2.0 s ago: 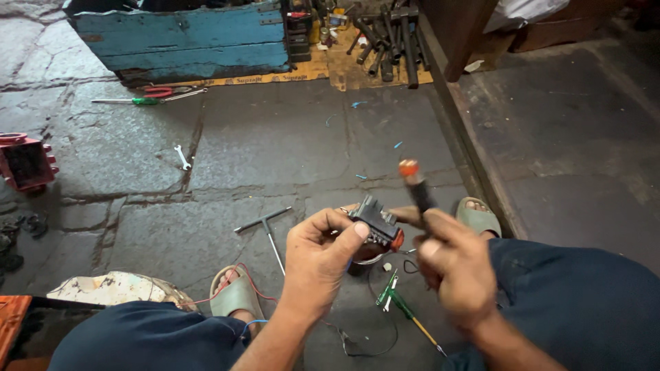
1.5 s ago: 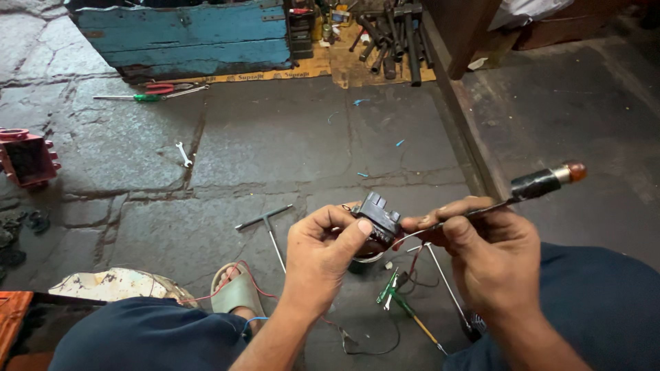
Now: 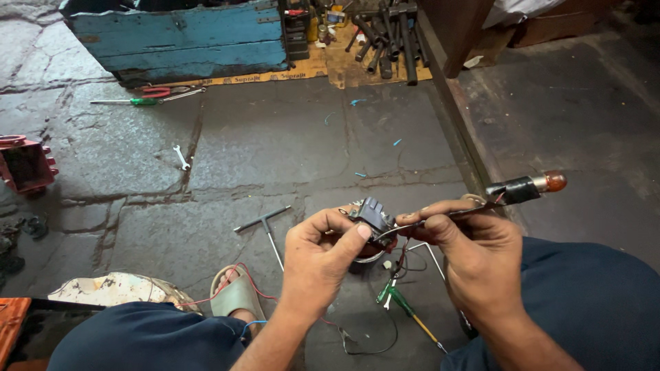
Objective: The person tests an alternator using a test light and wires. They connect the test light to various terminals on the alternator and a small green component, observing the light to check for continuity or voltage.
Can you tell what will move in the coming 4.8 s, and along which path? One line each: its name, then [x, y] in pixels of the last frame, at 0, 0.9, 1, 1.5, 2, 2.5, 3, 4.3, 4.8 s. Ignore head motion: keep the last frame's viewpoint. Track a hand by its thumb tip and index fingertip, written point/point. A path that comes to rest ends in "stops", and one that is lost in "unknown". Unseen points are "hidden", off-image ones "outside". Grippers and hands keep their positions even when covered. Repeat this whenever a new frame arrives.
green and black voltage regulator: [374, 222] [372, 219] [368, 217] [361, 213] [361, 214] [361, 215] [379, 223] [372, 250] [371, 258]
test light with amber bulb: [513, 191] [503, 276] [471, 343] [413, 352] [416, 352] [433, 190] [442, 183] [424, 199] [419, 210]
blue wire lead: [256, 323] [257, 324] [257, 326] [261, 324] [262, 324] [260, 325] [261, 308] hidden hidden
left hand: [362, 231]/[361, 236] [358, 224]/[357, 234] [350, 220]/[353, 231] [349, 224]/[349, 228] [349, 223]/[350, 230] [345, 222]/[349, 231] [358, 233]/[346, 225] [348, 243]/[347, 233] [354, 248]/[355, 240]
right hand: [432, 216]/[424, 214] [408, 253]/[409, 241] [393, 282]/[402, 268] [372, 282]/[375, 265] [374, 281]/[376, 263] [405, 237]/[401, 209] [410, 221]/[393, 215] [395, 238]/[382, 232] [393, 248]/[381, 239]

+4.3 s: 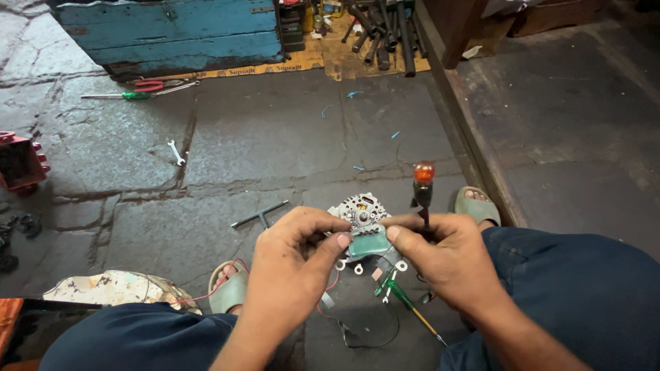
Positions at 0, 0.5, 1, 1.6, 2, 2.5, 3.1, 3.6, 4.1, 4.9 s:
green and black voltage regulator: [370, 245] [369, 253] [373, 256] [364, 235] [363, 232] [361, 236] stops
test light with amber bulb: [423, 194] [418, 205] [421, 210] [490, 195] [512, 222] [486, 237] [494, 263] [478, 264] [484, 284] [487, 271]
left hand: [346, 239]/[344, 229] [351, 244]/[353, 236] [358, 242]/[379, 230] [346, 230]/[359, 216] [344, 225]/[357, 211] [346, 227]/[358, 212] stops
right hand: [393, 233]/[380, 227] [392, 243]/[379, 234] [394, 244]/[382, 239] [453, 212]/[420, 232] [421, 235]/[412, 223] [398, 233]/[391, 225] [397, 240]/[395, 233] [397, 239]/[392, 235] [401, 244]/[392, 238] [404, 240]/[396, 236]

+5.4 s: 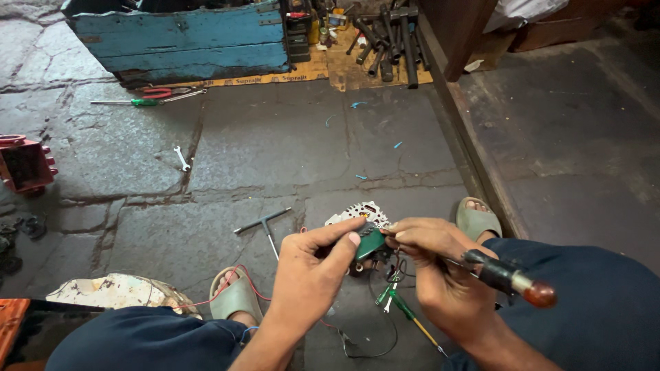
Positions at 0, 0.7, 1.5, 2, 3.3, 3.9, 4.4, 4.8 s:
green and black voltage regulator: [369, 244] [376, 243] [374, 242] [375, 243] [378, 243] [375, 227] [373, 229] [373, 233]
test light with amber bulb: [491, 272] [531, 242] [529, 238] [530, 237] [541, 184] [412, 190] [416, 193] [416, 193]
left hand: [354, 239]/[365, 221] [362, 242]/[367, 219] [359, 242]/[365, 218] [360, 245]/[364, 220] [361, 247]/[365, 223] [360, 241]/[352, 235] [357, 241]/[357, 233] [353, 235]/[353, 229]
right hand: [405, 241]/[402, 237] [423, 241]/[418, 234] [423, 236]/[417, 230] [422, 239]/[416, 233] [459, 217]/[447, 211] [391, 243]/[380, 232] [387, 246]/[383, 231] [389, 247]/[385, 234]

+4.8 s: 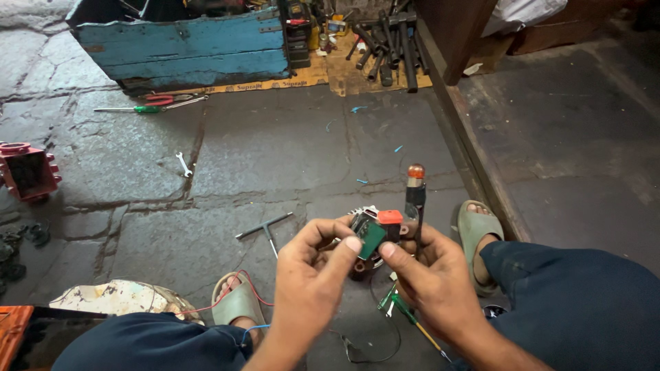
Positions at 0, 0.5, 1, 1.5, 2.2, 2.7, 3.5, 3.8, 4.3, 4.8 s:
green and black voltage regulator: [372, 237] [386, 246] [387, 248] [385, 246] [375, 241] [372, 242] [386, 246] [395, 248] [396, 252] [389, 248]
test light with amber bulb: [415, 197] [438, 188] [437, 187] [437, 188] [427, 214] [426, 226] [432, 213] [443, 215] [446, 215] [436, 213]
left hand: [353, 239]/[353, 233] [354, 242]/[362, 242] [355, 247]/[353, 244] [363, 250]/[364, 245] [354, 246]/[357, 241] [352, 244]/[355, 237] [378, 266]/[353, 257] [385, 274]/[363, 270] [389, 281]/[364, 273] [379, 276]/[359, 264]
right hand: [389, 250]/[384, 238] [406, 243]/[404, 231] [407, 244]/[406, 233] [404, 245]/[403, 233] [393, 254]/[395, 239] [390, 258]/[393, 246] [396, 268]/[393, 247] [403, 265]/[406, 247] [407, 267]/[407, 243] [401, 264]/[402, 250]

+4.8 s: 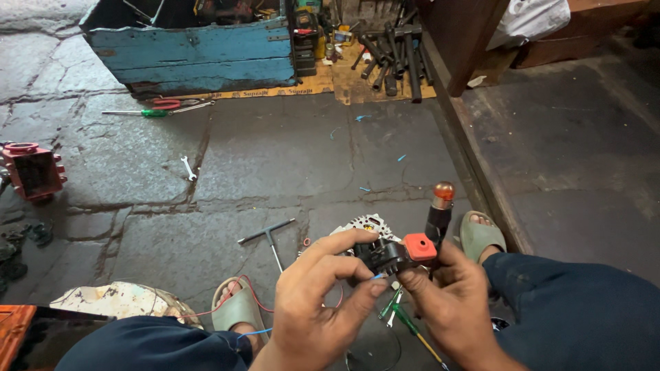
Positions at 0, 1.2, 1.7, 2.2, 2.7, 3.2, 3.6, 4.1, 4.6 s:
green and black voltage regulator: [392, 255] [385, 257] [373, 257] [372, 256] [364, 255] [370, 262] [378, 270] stops
test light with amber bulb: [438, 222] [426, 215] [418, 209] [415, 211] [412, 219] [552, 188] [513, 203] [493, 199] [498, 201]
blue wire lead: [256, 332] [259, 331] [336, 296] [339, 293] [327, 303] [237, 343] [242, 341] stops
left hand: [382, 282]/[363, 269] [367, 264]/[361, 251] [349, 247]/[358, 254] [351, 246]/[357, 252] [347, 241]/[351, 252] [355, 244]/[358, 252] [365, 251]/[365, 259] stops
right hand: [403, 271]/[404, 257] [399, 272]/[394, 249] [390, 266]/[390, 261] [388, 266]/[390, 262] [382, 280]/[387, 270] [471, 217]/[455, 207] [431, 228]/[421, 225] [424, 225]/[412, 226] [423, 225]/[413, 226]

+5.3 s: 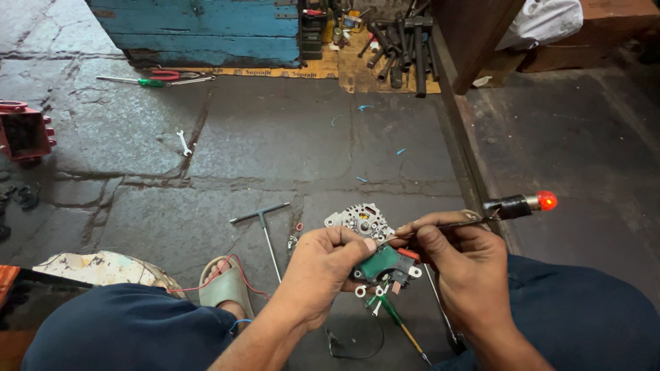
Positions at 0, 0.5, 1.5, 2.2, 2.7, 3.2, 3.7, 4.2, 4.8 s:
green and black voltage regulator: [382, 263] [382, 262] [362, 243] [362, 242] [360, 241] [362, 242] [360, 246] [364, 249] [366, 248]
test light with amber bulb: [507, 208] [514, 215] [410, 354] [415, 347] [500, 273] [449, 177] [392, 191] stops
blue wire lead: [240, 322] [341, 284] [332, 268] [333, 267] [332, 261] [242, 321] [329, 273] [333, 272] [336, 270]
left hand: [370, 241]/[370, 250] [367, 242]/[371, 252] [347, 225]/[352, 235] [348, 226]/[352, 238] [346, 225]/[351, 233] [349, 226]/[355, 230] [350, 227]/[356, 232] [355, 231]/[355, 237] [353, 229]/[354, 239]
right hand: [424, 225]/[414, 225] [423, 232]/[415, 228] [352, 281]/[362, 264] [354, 280]/[361, 261] [407, 258]/[400, 254] [414, 217]/[400, 221] [379, 243]/[377, 243] [384, 241]/[383, 250] [383, 241]/[379, 245]

